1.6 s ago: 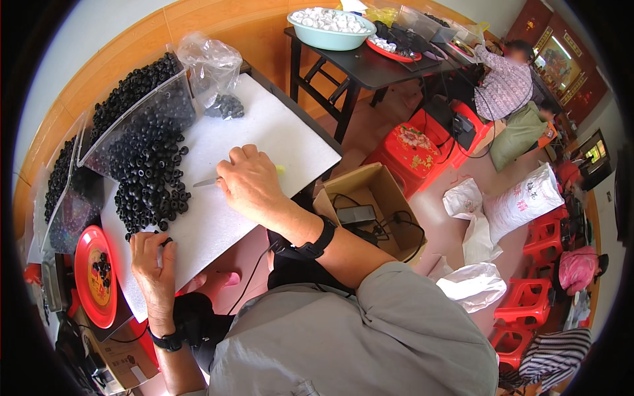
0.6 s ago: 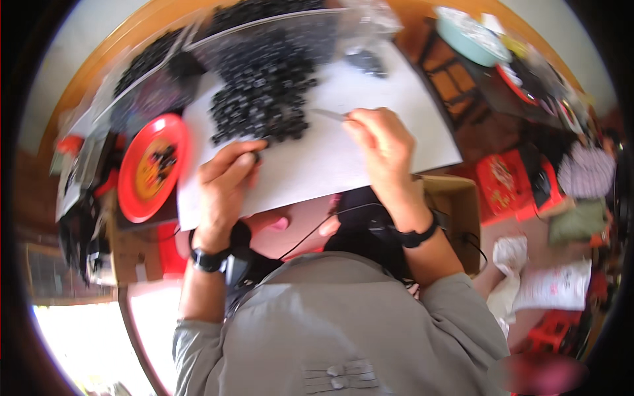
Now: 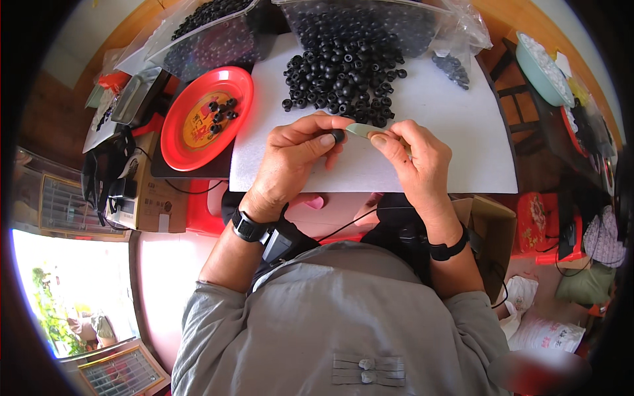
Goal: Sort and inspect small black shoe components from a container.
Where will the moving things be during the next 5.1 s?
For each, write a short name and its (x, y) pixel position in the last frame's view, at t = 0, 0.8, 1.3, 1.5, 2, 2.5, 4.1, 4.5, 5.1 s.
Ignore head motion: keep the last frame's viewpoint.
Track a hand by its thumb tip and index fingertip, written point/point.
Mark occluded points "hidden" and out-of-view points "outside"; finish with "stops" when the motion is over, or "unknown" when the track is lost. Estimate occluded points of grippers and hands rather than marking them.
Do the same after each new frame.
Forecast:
left hand: (333, 136)/(348, 121) (333, 137)/(351, 123) (332, 136)/(350, 124) (331, 137)/(348, 126) (330, 135)/(349, 123) (333, 137)/(351, 124) (324, 141)/(338, 125) (210, 108)/(215, 92) (312, 127)/(321, 120)

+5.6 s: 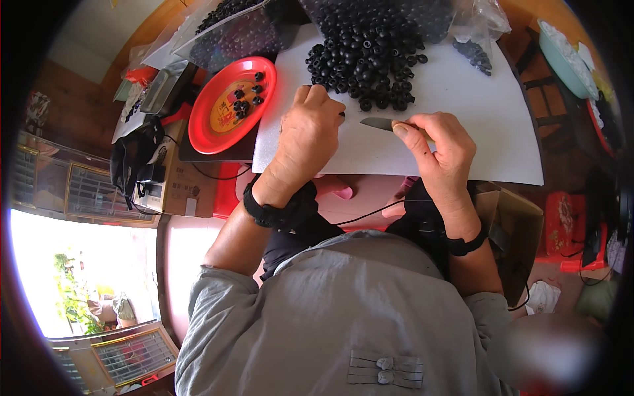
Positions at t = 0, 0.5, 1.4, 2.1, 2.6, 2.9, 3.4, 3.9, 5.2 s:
small knife: (389, 125) (394, 118) (396, 112) (385, 137) (396, 117) (389, 130) (392, 130) (392, 129) (397, 118)
small black plastic bead: (342, 116) (355, 112) (366, 112) (363, 116) (363, 116) (361, 116) hidden hidden hidden
small black plastic bead: (310, 89) (310, 89) (310, 89) (310, 89) (310, 89) (310, 89) (310, 89) (310, 88) (367, 119)
left hand: (339, 117)/(339, 109) (355, 115)/(365, 111) (363, 115)/(381, 101) (361, 113)/(380, 104) (360, 118)/(380, 104) (361, 117)/(377, 105) (255, 97)/(257, 83) (312, 90)/(308, 85) (360, 119)/(377, 108)

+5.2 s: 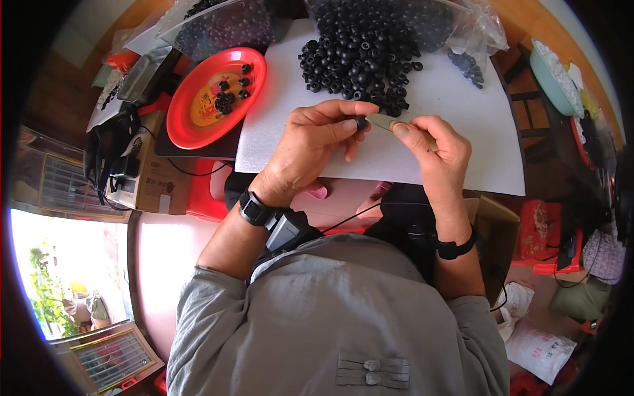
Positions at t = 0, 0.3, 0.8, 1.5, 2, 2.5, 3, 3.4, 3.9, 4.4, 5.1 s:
small knife: (389, 124) (389, 123) (387, 123) (397, 122) (392, 122) (391, 122) (390, 121) (394, 127) (355, 113) (355, 113) (386, 131)
small black plastic bead: (361, 123) (363, 122) (364, 122) (361, 118) (362, 121) (362, 120) (361, 120) (366, 125) (322, 112) (289, 99) (236, 83)
left hand: (353, 122)/(370, 112) (356, 120)/(374, 111) (355, 120)/(374, 109) (354, 115)/(373, 105) (355, 118)/(372, 109) (354, 117)/(371, 108) (352, 118)/(371, 108) (357, 122)/(373, 113) (308, 110)/(317, 95) (313, 104)/(323, 91) (236, 88)/(240, 73)
right hand: (398, 125)/(410, 130) (397, 125)/(411, 130) (397, 125)/(410, 131) (404, 125)/(414, 129) (402, 122)/(412, 129) (402, 123)/(411, 129) (402, 122)/(411, 129) (402, 128)/(412, 134) (369, 122)/(387, 129) (366, 121)/(384, 129) (397, 129)/(411, 139)

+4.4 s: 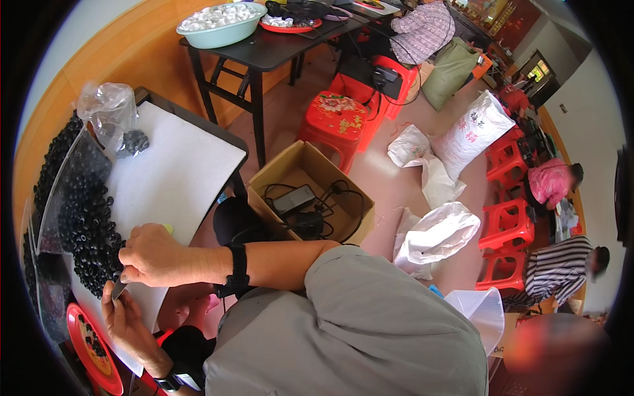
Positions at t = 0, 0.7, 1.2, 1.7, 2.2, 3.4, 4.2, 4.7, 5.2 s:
small knife: (120, 285) (133, 276) (130, 268) (131, 273) (133, 274) (131, 268) (131, 271) (132, 276) (132, 276)
small black plastic bead: (105, 317) (88, 340) hidden hidden hidden hidden hidden hidden hidden
small black plastic bead: hidden hidden hidden (119, 308) (120, 305) (124, 287) (126, 291) stops
small bunch of black beads: hidden (114, 272) (112, 264) (115, 296) (104, 305) stops
left hand: (113, 300)/(108, 284) (91, 341)/(82, 331) (132, 274)/(119, 251) (128, 309)/(114, 293) (126, 311)/(118, 307) (124, 292)/(120, 279) stops
right hand: (129, 279)/(139, 267) (133, 267)/(143, 261) (131, 263)/(136, 255) (133, 266)/(136, 258) (135, 268)/(139, 260) (128, 263)/(141, 252) (131, 267)/(143, 255) (131, 270)/(143, 260) (132, 272)/(144, 261)

